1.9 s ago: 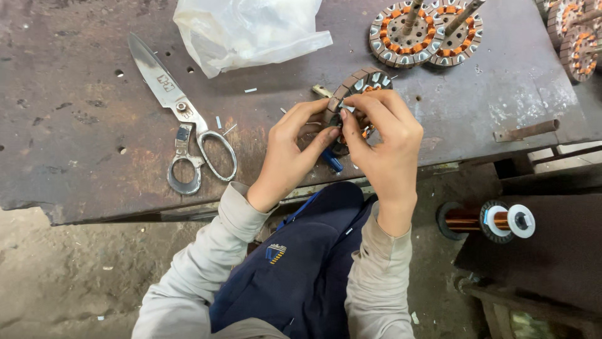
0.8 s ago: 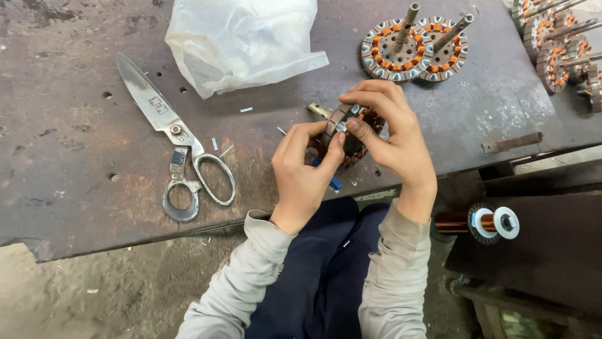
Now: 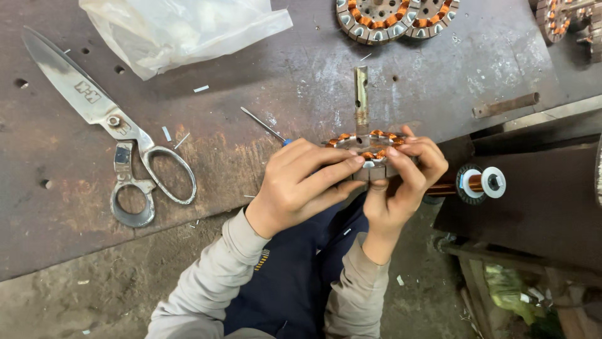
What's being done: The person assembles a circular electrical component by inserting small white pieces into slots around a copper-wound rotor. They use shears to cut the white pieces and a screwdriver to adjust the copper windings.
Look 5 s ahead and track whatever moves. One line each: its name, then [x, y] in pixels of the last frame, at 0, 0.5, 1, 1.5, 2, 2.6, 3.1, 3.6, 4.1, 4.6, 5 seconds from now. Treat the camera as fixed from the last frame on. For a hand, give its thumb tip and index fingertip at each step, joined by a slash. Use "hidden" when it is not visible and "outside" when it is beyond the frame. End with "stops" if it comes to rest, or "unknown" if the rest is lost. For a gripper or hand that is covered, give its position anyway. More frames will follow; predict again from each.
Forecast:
copper-wound rotor with shaft: [369, 153] [370, 158] [370, 163] [367, 158] [364, 160] [350, 134] [323, 104] [313, 101] stops
large metal shears: [115, 122] [115, 122] [115, 122] [115, 122] [115, 122] [115, 122] [115, 122] [115, 122] [115, 122] [153, 161] [188, 200]
small white insulation piece: [393, 160] [398, 166] [398, 174] hidden hidden hidden hidden hidden hidden hidden hidden
left hand: [357, 185]/[358, 159] [360, 188]/[359, 164] [365, 199]/[376, 176] [359, 186]/[366, 169] [352, 190]/[362, 173] [340, 157]/[341, 128] [313, 137]/[302, 108] [175, 133]/[180, 110] [168, 23]/[163, 5] [154, 27]/[146, 21] [155, 38]/[143, 20]
right hand: [373, 169]/[389, 151] [379, 168]/[385, 163] [379, 185]/[407, 164] [374, 178]/[392, 152] [372, 185]/[390, 161] [354, 144]/[390, 111] [324, 119]/[365, 78] [274, 193]/[285, 174] [137, 259]/[138, 235] [154, 251]/[182, 225] [184, 279]/[206, 258]

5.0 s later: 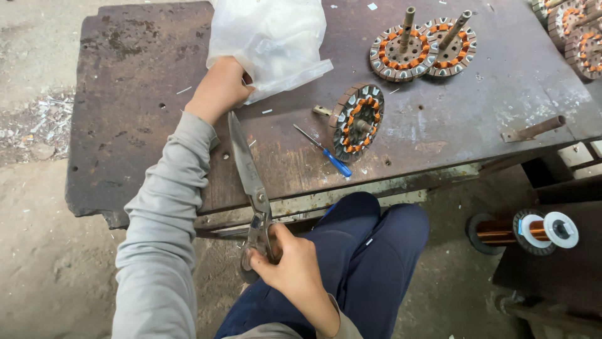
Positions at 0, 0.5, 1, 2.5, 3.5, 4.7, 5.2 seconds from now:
large metal shears: [260, 198] [276, 216] [276, 213] [274, 220] [217, 150] stops
small white insulation piece: hidden [235, 77] [221, 91] [262, 204] [242, 203] [310, 194] [310, 180]
left hand: [254, 88]/[249, 78] [246, 79]/[241, 74] [229, 97]/[233, 92] [260, 208]/[260, 197] [236, 212]/[234, 196] [306, 191]/[298, 186] [304, 180]/[305, 174]
right hand: [252, 253]/[269, 241] [249, 252]/[258, 243] [250, 252]/[262, 232] [257, 232]/[273, 238] [257, 209]/[251, 197] [315, 202]/[317, 187] [313, 183]/[316, 177]

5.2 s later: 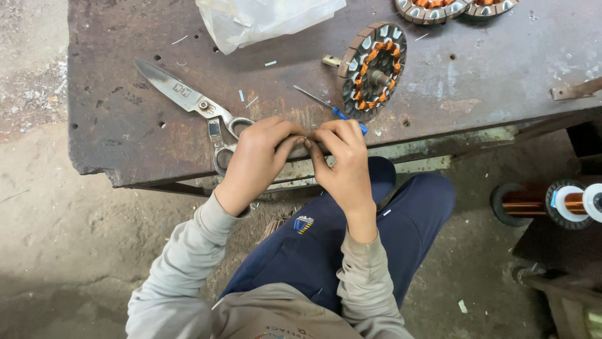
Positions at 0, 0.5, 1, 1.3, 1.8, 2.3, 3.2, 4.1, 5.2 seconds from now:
copper-wound rotor with shaft: [373, 72] [373, 72] [373, 72] [373, 72] [373, 72] [373, 72] [401, 32] [393, 30] [400, 81]
small white insulation piece: [307, 138] [311, 132] [313, 132] [312, 134] [309, 134] [362, 87] [394, 34] [387, 35] [399, 94]
left hand: [299, 139]/[301, 132] [302, 142]/[305, 128] [303, 145]/[307, 129] [303, 145]/[307, 129] [295, 142]/[305, 126] [346, 115]/[336, 82] [378, 66]/[375, 29] [373, 62]/[370, 25] [391, 101]/[391, 66]
right hand: [311, 143]/[313, 135] [313, 142]/[315, 133] [315, 142]/[316, 135] [315, 142]/[316, 137] [311, 143]/[314, 131] [360, 98]/[368, 86] [392, 42]/[398, 29] [391, 46]/[391, 32] [397, 100]/[420, 67]

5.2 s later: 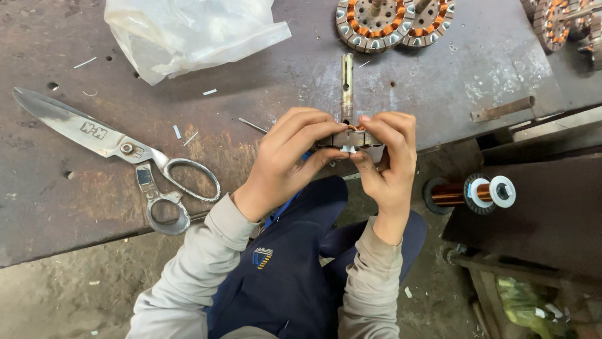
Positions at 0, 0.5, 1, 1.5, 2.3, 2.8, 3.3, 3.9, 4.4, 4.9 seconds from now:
copper-wound rotor with shaft: [350, 138] [349, 133] [347, 137] [353, 140] [333, 100] [316, 104] [304, 106] stops
large metal shears: [127, 149] [127, 149] [127, 149] [127, 149] [127, 149] [127, 149] [127, 149] [127, 149] [191, 220] [185, 239]
small white insulation piece: [349, 149] [352, 142] [363, 156] [360, 155] hidden hidden hidden hidden hidden hidden
small white insulation piece: [155, 58] [155, 58] [155, 58] [155, 58] [155, 58] [155, 58] [155, 58] [148, 26] [87, 27] [112, 221]
left hand: [341, 156]/[340, 124] [339, 161]/[339, 134] [349, 177]/[348, 147] [347, 168]/[347, 144] [307, 108]/[298, 78] [278, 95]/[275, 76] [245, 101]/[252, 83] [148, 34]/[151, 22] [94, 55]/[76, 37] [116, 229]/[109, 209]
right hand: [346, 154]/[365, 120] [349, 154]/[367, 138] [364, 160]/[378, 160] [358, 163]/[379, 155] [333, 109]/[366, 74] [333, 120]/[355, 86] [252, 202]/[254, 191] [152, 257]/[162, 221] [191, 286]/[206, 268] [174, 297]/[189, 268]

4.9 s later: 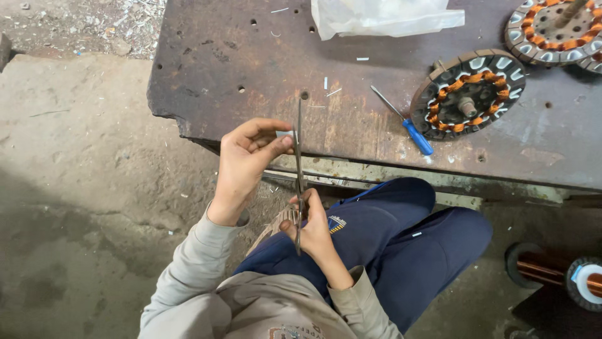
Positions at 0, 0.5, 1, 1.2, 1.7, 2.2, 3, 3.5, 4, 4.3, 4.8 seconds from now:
large metal shears: [300, 181] [304, 185] [306, 185] [307, 186] [309, 189] [300, 196] [281, 201] [288, 199] [291, 203] [295, 204] [297, 208]
small white insulation piece: [285, 136] [300, 148] [303, 152] [301, 162] [301, 161] [285, 138] [260, 131] [275, 143] [283, 148] [290, 153] [293, 161]
left hand: [286, 142]/[286, 126] [295, 153]/[296, 141] [296, 157]/[298, 146] [298, 165]/[299, 155] [300, 167]/[299, 150] [284, 146]/[280, 129] [250, 129]/[252, 115] [266, 142]/[266, 129] [275, 145]/[275, 132] [285, 154]/[281, 141] [288, 160]/[285, 147]
right hand: [281, 219]/[297, 204] [284, 204]/[303, 207] [279, 208]/[304, 198] [282, 208]/[305, 199] [285, 207]/[299, 203] [284, 229]/[288, 220] [274, 249]/[282, 228] [276, 243]/[282, 224] [272, 236]/[290, 236] [275, 241]/[286, 229] [278, 230]/[295, 240]

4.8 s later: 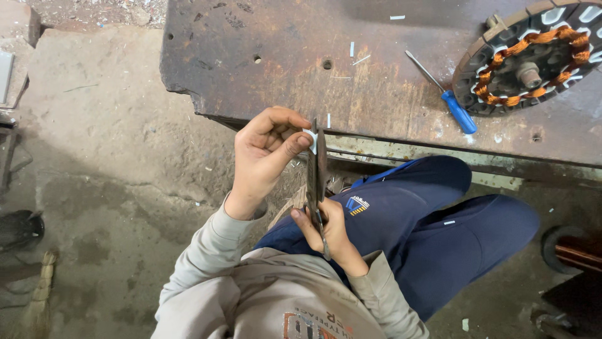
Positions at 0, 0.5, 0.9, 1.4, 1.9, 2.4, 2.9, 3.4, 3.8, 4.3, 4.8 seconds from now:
large metal shears: [315, 188] [309, 180] [328, 165] [327, 165] [327, 167] [326, 162] [334, 151] [285, 74] [276, 65] stops
small white insulation piece: [310, 139] [300, 125] [305, 126] [320, 136] [320, 133] [317, 144] [290, 131] [280, 136] [325, 141] [360, 161] [382, 160]
left hand: [304, 138]/[302, 123] [290, 121]/[289, 106] [305, 132]/[305, 111] [316, 141]/[318, 128] [320, 141]/[321, 127] [313, 150]/[318, 136] [288, 139]/[284, 123] [274, 144]/[268, 132] [315, 147]/[311, 142] [350, 169]/[340, 167] [374, 152]/[357, 141]
right hand: [294, 211]/[312, 222] [288, 207]/[300, 205] [298, 191]/[320, 185] [300, 188]/[322, 179] [307, 186]/[324, 189] [300, 191]/[321, 174] [313, 186]/[338, 184] [305, 133]/[311, 98] [336, 149]/[337, 135] [368, 164]/[371, 152] [387, 172]/[401, 156]

